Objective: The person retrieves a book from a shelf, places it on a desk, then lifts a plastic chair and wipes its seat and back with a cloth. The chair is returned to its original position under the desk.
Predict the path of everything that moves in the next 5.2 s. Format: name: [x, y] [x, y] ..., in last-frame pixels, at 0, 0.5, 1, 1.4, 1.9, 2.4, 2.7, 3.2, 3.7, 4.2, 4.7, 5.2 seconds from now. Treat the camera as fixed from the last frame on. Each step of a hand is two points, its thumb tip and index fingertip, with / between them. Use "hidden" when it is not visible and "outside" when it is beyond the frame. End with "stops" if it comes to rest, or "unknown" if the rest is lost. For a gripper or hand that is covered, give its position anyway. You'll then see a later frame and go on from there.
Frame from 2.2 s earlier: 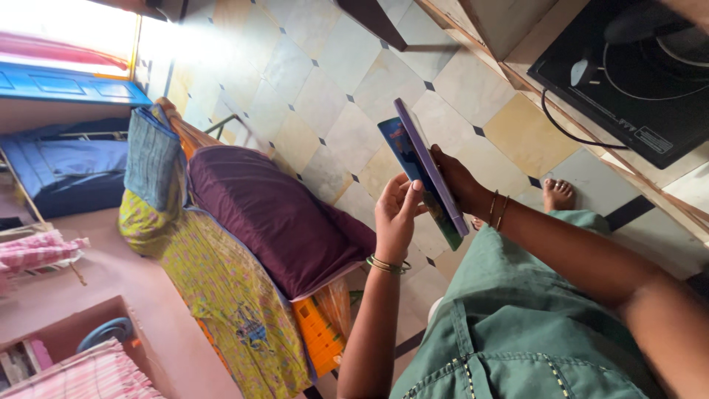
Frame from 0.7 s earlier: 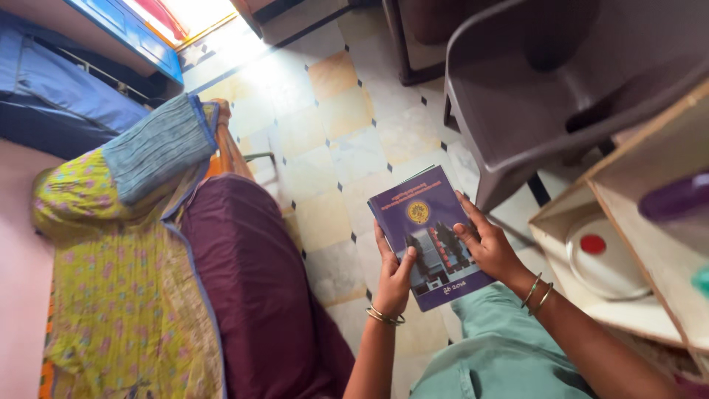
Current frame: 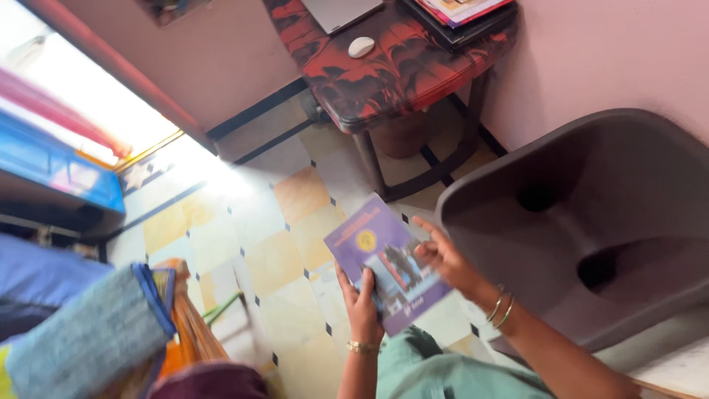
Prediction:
purple and blue books: [389, 264] [374, 113] outside outside outside outside outside stops
left hand: [368, 275]/[341, 258] [363, 123]/[337, 116] [372, 41]/[360, 39] [371, 30]/[367, 32] [360, 25]/[368, 29] [356, 50]/[364, 53] [349, 60]/[355, 64] [348, 67]/[354, 70] [355, 55]/[361, 58] [342, 69]/[349, 73] [357, 63]/[365, 67] [392, 75]/[397, 80]
right hand: [418, 250]/[413, 221] [400, 142]/[407, 136] [487, 0]/outside outside outside [464, 4]/outside [450, 8]/outside [448, 4]/outside [426, 31]/[420, 14] [426, 36]/[435, 7] [406, 48]/[420, 25] [423, 134]/[434, 129]

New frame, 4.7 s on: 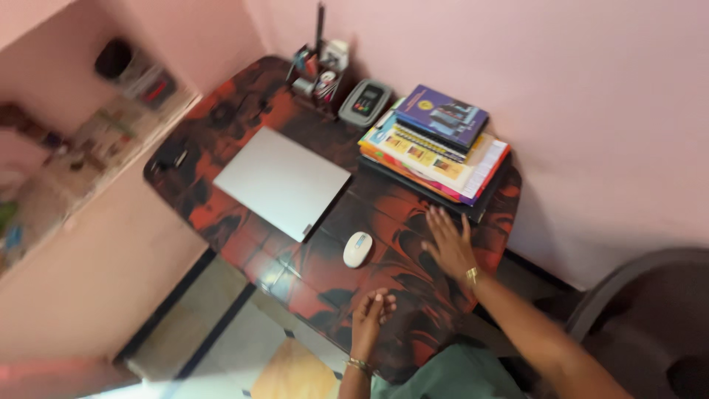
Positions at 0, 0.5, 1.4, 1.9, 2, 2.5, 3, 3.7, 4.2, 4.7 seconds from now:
dark brown plastic chair: [654, 332] [654, 332] [681, 376] [675, 393] outside outside outside outside outside outside
left hand: [377, 293]/[384, 289] [443, 306]/[449, 308] [547, 350]/[523, 312] [547, 348]/[522, 339] [539, 371]/[514, 361] outside outside outside outside outside
right hand: [423, 243]/[429, 212] [498, 350]/[505, 335] outside outside outside outside outside [262, 381]/[257, 355] [196, 331]/[180, 321] [196, 324]/[179, 317]

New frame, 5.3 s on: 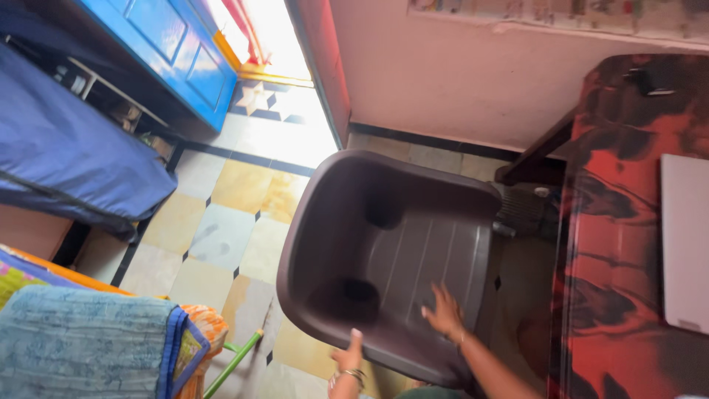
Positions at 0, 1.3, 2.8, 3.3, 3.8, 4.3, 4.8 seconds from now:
dark brown plastic chair: [388, 266] [388, 256] [375, 234] [383, 236] stops
left hand: [360, 320]/[326, 350] [299, 260]/[286, 230] [299, 233]/[281, 204] outside outside outside outside
right hand: [418, 307]/[432, 276] [426, 354]/[433, 363] outside outside outside unknown

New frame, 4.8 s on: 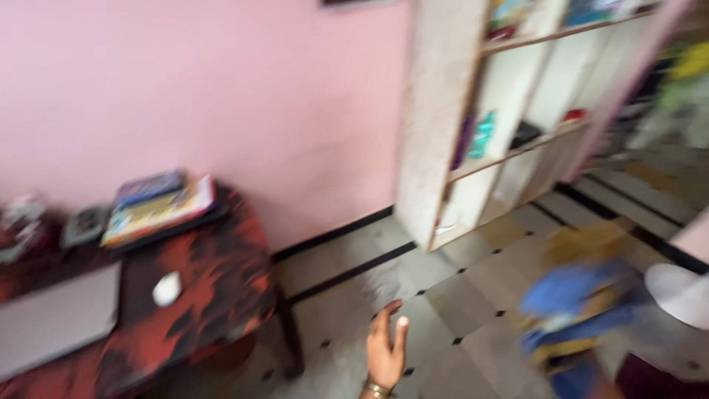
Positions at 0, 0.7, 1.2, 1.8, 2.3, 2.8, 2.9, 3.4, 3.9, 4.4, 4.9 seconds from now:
blue and mustard cloth: [576, 305] outside outside outside outside outside outside outside outside outside outside
left hand: [403, 321]/[397, 305] outside outside outside outside outside outside outside outside outside outside
right hand: [575, 241]/[566, 229] outside outside outside outside outside outside outside outside outside outside

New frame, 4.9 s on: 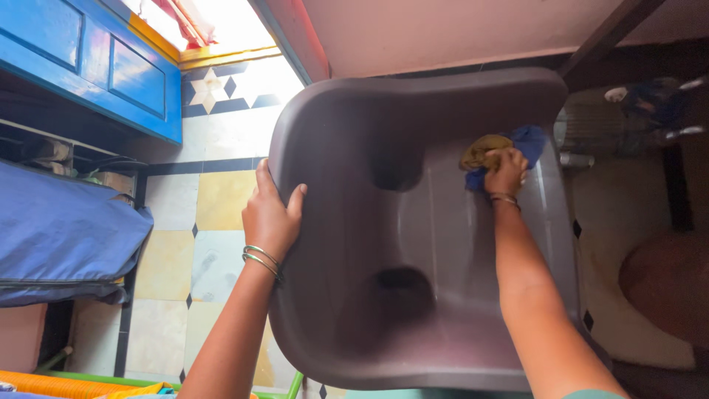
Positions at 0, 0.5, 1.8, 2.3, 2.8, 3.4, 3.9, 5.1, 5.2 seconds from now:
dark brown plastic chair: [423, 231] [423, 223] [431, 225] [425, 217] [435, 220] [431, 210] [432, 223] stops
blue and mustard cloth: [498, 153] [398, 124] [321, 202] [382, 174] [357, 224] [373, 346] [611, 322] [557, 164] [557, 191]
left hand: [302, 187]/[263, 158] [304, 189]/[262, 158] [281, 168]/[282, 153] [289, 165]/[280, 150] [299, 164]/[281, 151] [300, 157]/[278, 147] [312, 184]/[265, 156] [303, 267]/[265, 236] [304, 267]/[265, 236]
right hand: [490, 161]/[512, 141] [393, 126]/[420, 113] [326, 261]/[320, 225] [374, 195]/[380, 182] [356, 242]/[359, 231] [371, 383]/[369, 367] [610, 312]/[612, 313] [527, 176]/[557, 151] [526, 204]/[569, 177]

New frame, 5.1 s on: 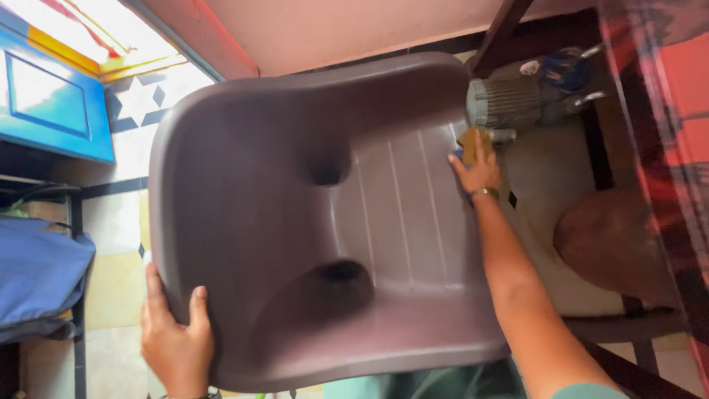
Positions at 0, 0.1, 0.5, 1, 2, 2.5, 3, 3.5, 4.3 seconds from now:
dark brown plastic chair: [327, 222] [326, 221] [336, 223] [319, 221] [345, 220] [344, 216] [343, 220] [347, 233] [351, 216]
blue and mustard cloth: [472, 146] [475, 172] [493, 284] [439, 181] [434, 348] [397, 345] [499, 335] [480, 287] [468, 111]
left hand: [200, 291]/[148, 266] [201, 291]/[148, 267] [204, 284]/[150, 258] [198, 286]/[145, 259] [207, 280]/[156, 249] [207, 275]/[158, 243] [203, 277]/[157, 247] [208, 287]/[161, 257] [207, 295]/[162, 267]
right hand: [446, 161]/[471, 133] [448, 189]/[485, 157] [464, 279]/[481, 244] [423, 214]/[439, 203] [399, 359]/[422, 346] [370, 377]/[386, 355] [538, 324]/[537, 317] [518, 229]/[508, 236] [482, 79]/[479, 62]

